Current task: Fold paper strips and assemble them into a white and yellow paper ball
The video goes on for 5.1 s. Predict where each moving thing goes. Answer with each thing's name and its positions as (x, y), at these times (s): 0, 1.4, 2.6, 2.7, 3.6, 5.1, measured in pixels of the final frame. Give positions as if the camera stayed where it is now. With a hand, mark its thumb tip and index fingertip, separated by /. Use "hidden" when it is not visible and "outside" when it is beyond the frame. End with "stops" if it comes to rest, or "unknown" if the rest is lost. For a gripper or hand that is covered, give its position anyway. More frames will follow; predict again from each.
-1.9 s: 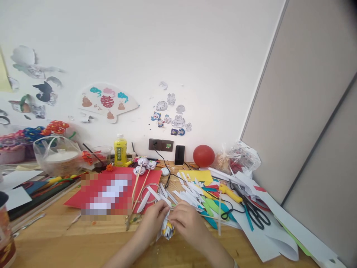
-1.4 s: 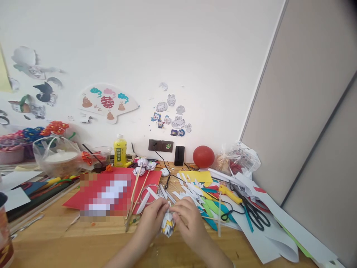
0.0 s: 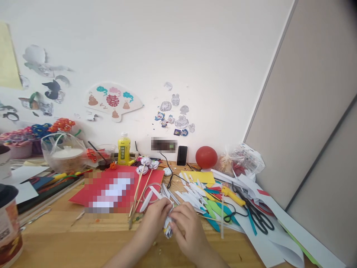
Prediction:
white and yellow paper ball: (168, 226) (176, 208) (178, 198) (178, 197) (178, 200) (172, 207)
left hand: (170, 204)/(171, 213) (173, 199)/(175, 205) (174, 199)/(171, 205) (173, 198)/(171, 204) (175, 207)/(178, 198) (170, 197)/(170, 194)
right hand: (173, 223)/(167, 219) (184, 199)/(180, 201) (188, 195)/(185, 207) (187, 196)/(186, 207) (188, 196)/(187, 198) (180, 203)/(179, 202)

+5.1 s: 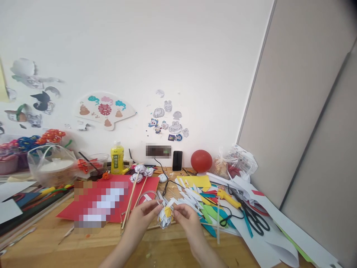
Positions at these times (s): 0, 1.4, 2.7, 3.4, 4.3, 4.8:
white and yellow paper ball: (167, 215) (169, 243) (168, 223) (167, 239) (172, 247) (172, 246)
left hand: (164, 205)/(164, 202) (174, 227)/(169, 226) (165, 209)/(164, 208) (168, 221)/(168, 221) (171, 229)/(170, 231) (168, 231)/(167, 232)
right hand: (174, 210)/(174, 210) (171, 227)/(174, 223) (173, 216)/(176, 216) (168, 226)/(166, 220) (172, 233)/(174, 226) (173, 231)/(172, 226)

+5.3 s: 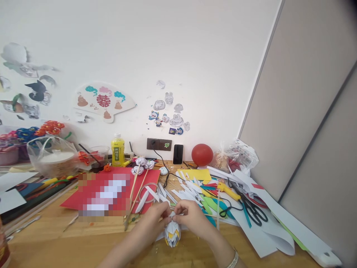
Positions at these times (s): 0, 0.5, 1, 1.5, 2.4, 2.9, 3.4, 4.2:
white and yellow paper ball: (172, 233) (171, 232) (174, 217) (174, 217) (173, 204) (167, 206) stops
left hand: (168, 219)/(168, 221) (171, 216)/(173, 219) (166, 225)/(175, 204) (165, 223)/(174, 201) (168, 206)/(169, 195) (167, 211)/(173, 195) (158, 216)/(170, 199) (168, 214)/(173, 195)
right hand: (174, 220)/(174, 216) (174, 218)/(175, 214) (175, 208)/(180, 206) (176, 206)/(179, 205) (181, 200)/(181, 201) (175, 204)/(177, 203) (177, 208)/(172, 206) (177, 206)/(175, 206)

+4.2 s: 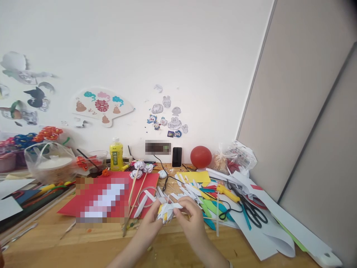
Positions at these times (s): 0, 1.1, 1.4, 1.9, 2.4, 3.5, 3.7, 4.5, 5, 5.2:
left hand: (167, 218)/(172, 199) (158, 222)/(170, 205) (159, 224)/(168, 203) (161, 222)/(167, 202) (162, 219)/(167, 200) (164, 224)/(172, 203) (162, 224)/(172, 202) (160, 221)/(173, 204) (158, 216)/(168, 196) (159, 216)/(168, 197)
right hand: (175, 210)/(174, 210) (178, 212)/(171, 210) (178, 212)/(171, 207) (179, 213)/(171, 206) (175, 218)/(175, 214) (168, 221)/(175, 214) (173, 220)/(176, 211) (178, 210)/(177, 207) (180, 207)/(179, 209) (181, 208)/(180, 210)

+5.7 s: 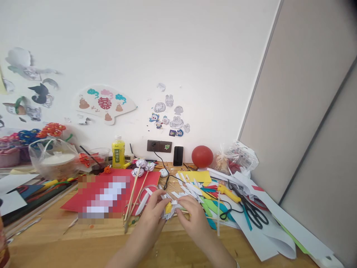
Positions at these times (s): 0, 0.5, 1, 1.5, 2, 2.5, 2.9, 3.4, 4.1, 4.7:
left hand: (160, 214)/(173, 202) (162, 216)/(175, 203) (162, 215)/(176, 206) (161, 215)/(174, 205) (161, 214)/(172, 205) (161, 218)/(176, 203) (160, 226)/(175, 208) (161, 227)/(174, 210) (158, 219)/(171, 202) (162, 219)/(174, 205)
right hand: (178, 208)/(173, 207) (180, 208)/(177, 208) (179, 211)/(174, 211) (180, 211)/(177, 215) (181, 208)/(177, 214) (179, 213)/(171, 212) (179, 208)/(177, 210) (180, 208)/(178, 212) (177, 219)/(168, 208) (175, 220)/(168, 207)

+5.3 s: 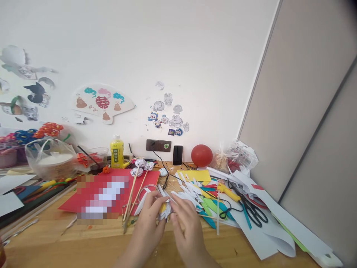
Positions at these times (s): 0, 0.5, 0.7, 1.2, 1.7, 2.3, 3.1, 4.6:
white and yellow paper ball: (165, 209) (169, 209) (168, 207) (171, 210) (170, 206) (171, 207) (172, 210) (172, 213)
left hand: (157, 218)/(170, 201) (159, 212)/(171, 194) (159, 209)/(163, 190) (156, 213)/(172, 189) (172, 209)/(173, 193) (164, 213)/(171, 199) (157, 217)/(174, 200) (158, 223)/(176, 204)
right hand: (174, 217)/(170, 200) (173, 212)/(172, 202) (177, 208)/(174, 204) (172, 214)/(173, 204) (176, 216)/(178, 199) (180, 208)/(180, 202) (181, 208)/(179, 208) (181, 209)/(172, 208)

